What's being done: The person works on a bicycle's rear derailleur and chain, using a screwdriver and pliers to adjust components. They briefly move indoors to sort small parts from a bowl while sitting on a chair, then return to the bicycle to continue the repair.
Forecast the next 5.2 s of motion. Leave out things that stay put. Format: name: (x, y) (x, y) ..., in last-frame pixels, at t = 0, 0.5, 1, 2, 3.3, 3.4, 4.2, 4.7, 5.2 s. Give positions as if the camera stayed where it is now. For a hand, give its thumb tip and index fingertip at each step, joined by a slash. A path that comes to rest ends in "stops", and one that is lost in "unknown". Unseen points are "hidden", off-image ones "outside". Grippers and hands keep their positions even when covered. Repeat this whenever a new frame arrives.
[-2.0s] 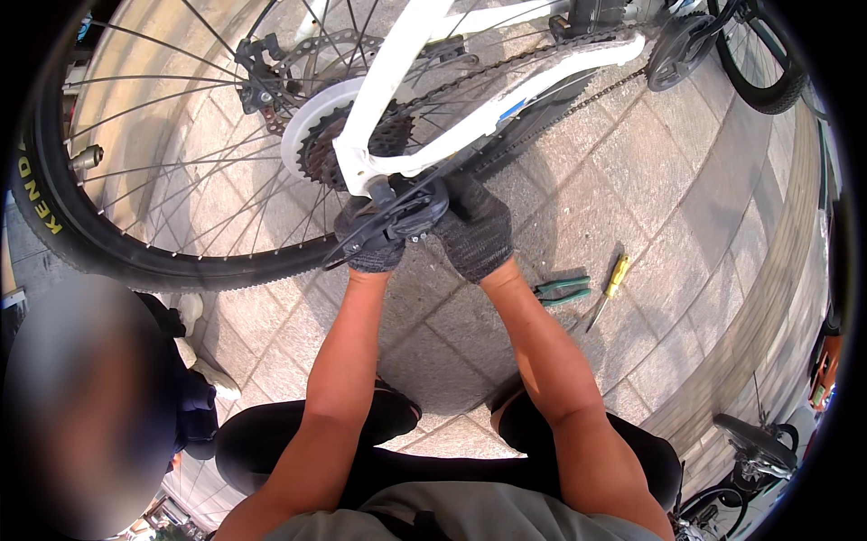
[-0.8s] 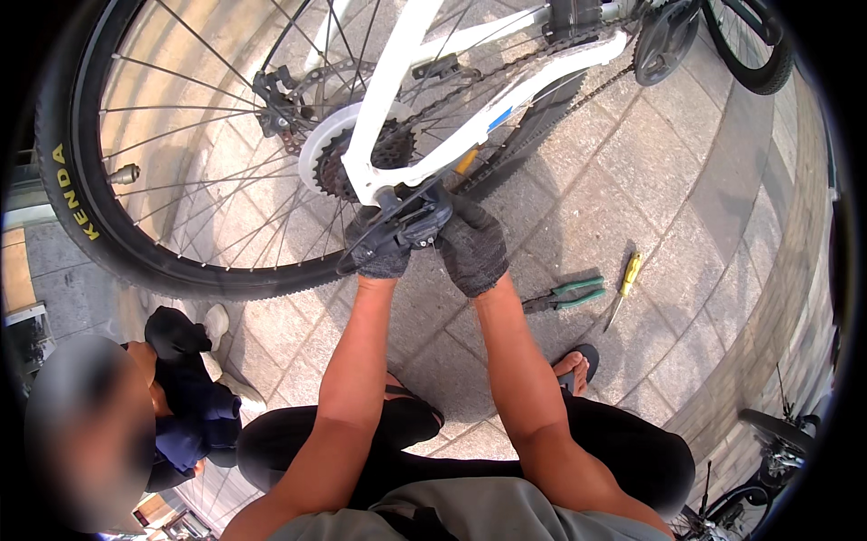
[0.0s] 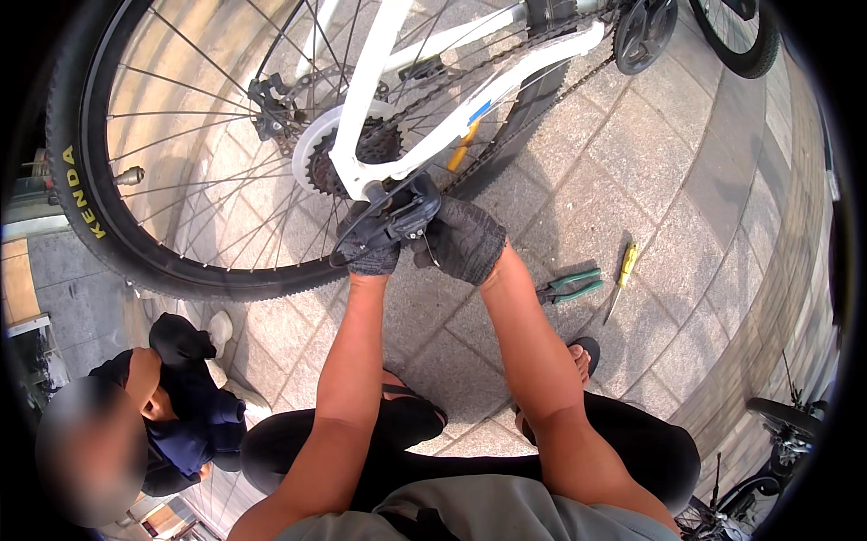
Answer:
black rear derailleur: (409, 212) (410, 211) (414, 203) (429, 205) hidden hidden hidden hidden hidden
left hand: (390, 202)/(385, 197) (388, 198)/(394, 188) (395, 208)/(380, 188) (366, 205)/(369, 199) unknown
right hand: (429, 194)/(411, 209) (434, 198)/(442, 190) (490, 233)/(498, 224) (547, 274)/(557, 261) unknown

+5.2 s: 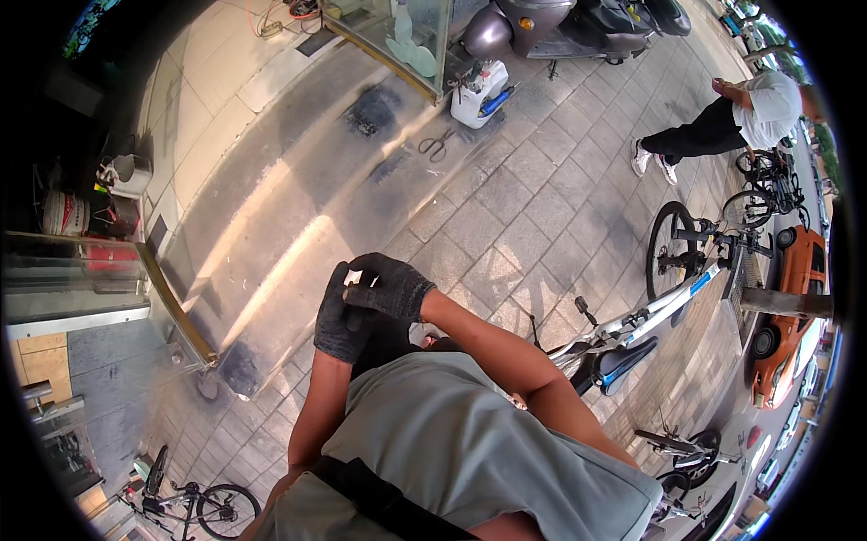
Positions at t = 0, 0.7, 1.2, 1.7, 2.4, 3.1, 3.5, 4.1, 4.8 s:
green-handled screwdriver: hidden hidden hidden hidden (464, 45) (505, 205) (471, 247) hidden hidden
left hand: (339, 287)/(346, 267) (398, 134)/(391, 139) (426, 138)/(420, 126) (379, 138)/(374, 138) (412, 144)/(416, 124) (454, 160)/(458, 151) (462, 223)/(472, 207) (354, 156)/(362, 149) (215, 48)/(223, 49)
right hand: (352, 283)/(355, 269) (478, 69)/(487, 69) (490, 54)/(491, 59) (455, 70)/(461, 65) (460, 43)/(466, 40) (489, 189)/(498, 184) (454, 236)/(471, 221) (357, 164)/(365, 146) (212, 34)/(215, 33)

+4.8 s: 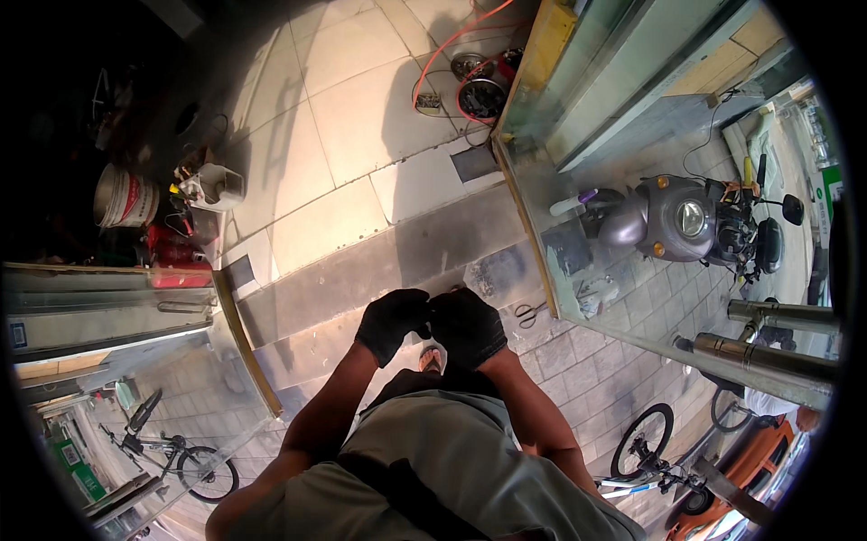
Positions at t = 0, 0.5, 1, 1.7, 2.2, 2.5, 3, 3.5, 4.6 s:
left hand: (420, 310)/(423, 298) (357, 217)/(359, 202) (272, 128)/(283, 118) (279, 34)/(282, 45) outside outside outside/(308, 0) outside/(364, 3) (379, 63)/(383, 64)
right hand: (431, 324)/(430, 311) (356, 211)/(357, 195) (261, 79)/(266, 78) outside outside outside outside outside (382, 118)/(387, 118)

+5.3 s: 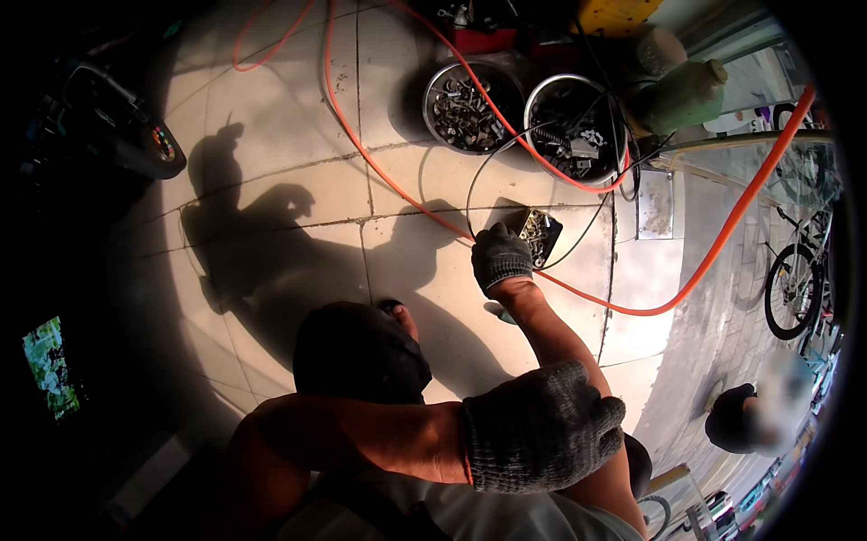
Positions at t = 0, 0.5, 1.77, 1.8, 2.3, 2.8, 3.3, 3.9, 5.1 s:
small square tin of screws: (538, 235) (538, 235) (490, 241) stops
round metal bowl of bolts and washers: (471, 107) (471, 107) (471, 107) (471, 107) (477, 105) (458, 140) stops
thin black cable loop: (471, 196) (549, 211) (558, 262) stops
left hand: (588, 445)/(597, 424) (586, 446)/(593, 425) (567, 442)/(576, 422) (567, 441)/(575, 420) (599, 419)/(609, 382) (595, 427)/(615, 402) (592, 442)/(610, 421) (567, 464)/(571, 437) (548, 458)/(550, 437)
right hand: (482, 253)/(486, 247) (573, 245)/(578, 245) (500, 254)/(500, 235) (499, 253)/(499, 236) (465, 161)/(463, 145) (474, 200)/(463, 179) (468, 210)/(467, 184) (518, 270)/(513, 259) (492, 301)/(489, 263)

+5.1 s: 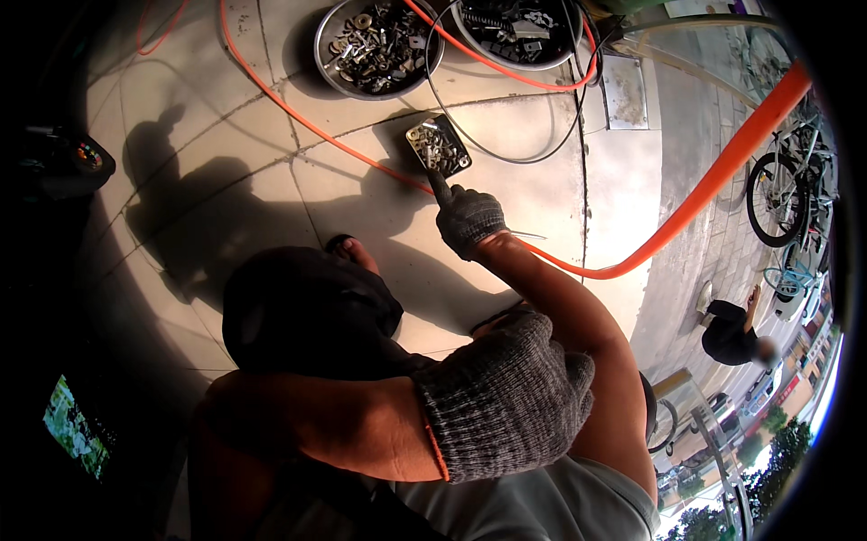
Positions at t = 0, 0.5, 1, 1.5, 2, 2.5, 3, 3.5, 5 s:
left hand: (544, 403)/(542, 377) (535, 403)/(534, 381) (534, 399)/(536, 378) (536, 403)/(538, 378) (531, 404)/(532, 383) (536, 395)/(542, 367) (552, 368)/(548, 346) (579, 296)/(578, 279) outside
right hand: (451, 214)/(441, 173) (454, 210)/(445, 163) (461, 202)/(452, 167) (458, 212)/(452, 165) (457, 210)/(443, 173) (458, 145)/(460, 130) (479, 115)/(477, 96) (459, 253)/(439, 230) outside

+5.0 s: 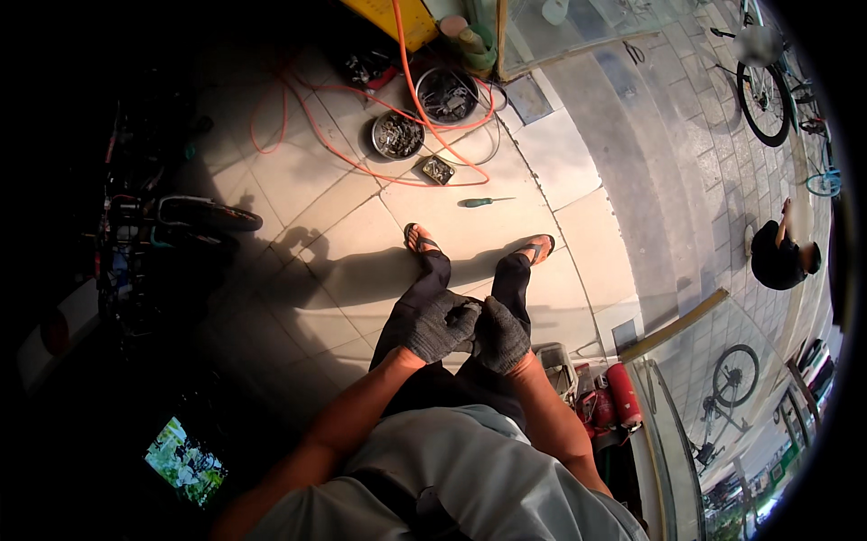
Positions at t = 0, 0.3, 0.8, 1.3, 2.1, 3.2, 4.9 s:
left hand: (472, 313)/(469, 307) (485, 313)/(483, 309) (532, 327)/(528, 320) (572, 342)/(563, 333) (450, 466)/(452, 462) outside outside
right hand: (492, 299)/(459, 298) (505, 303)/(472, 302) (550, 307)/(528, 295) (578, 359)/(571, 346) (452, 478)/(455, 471) outside outside

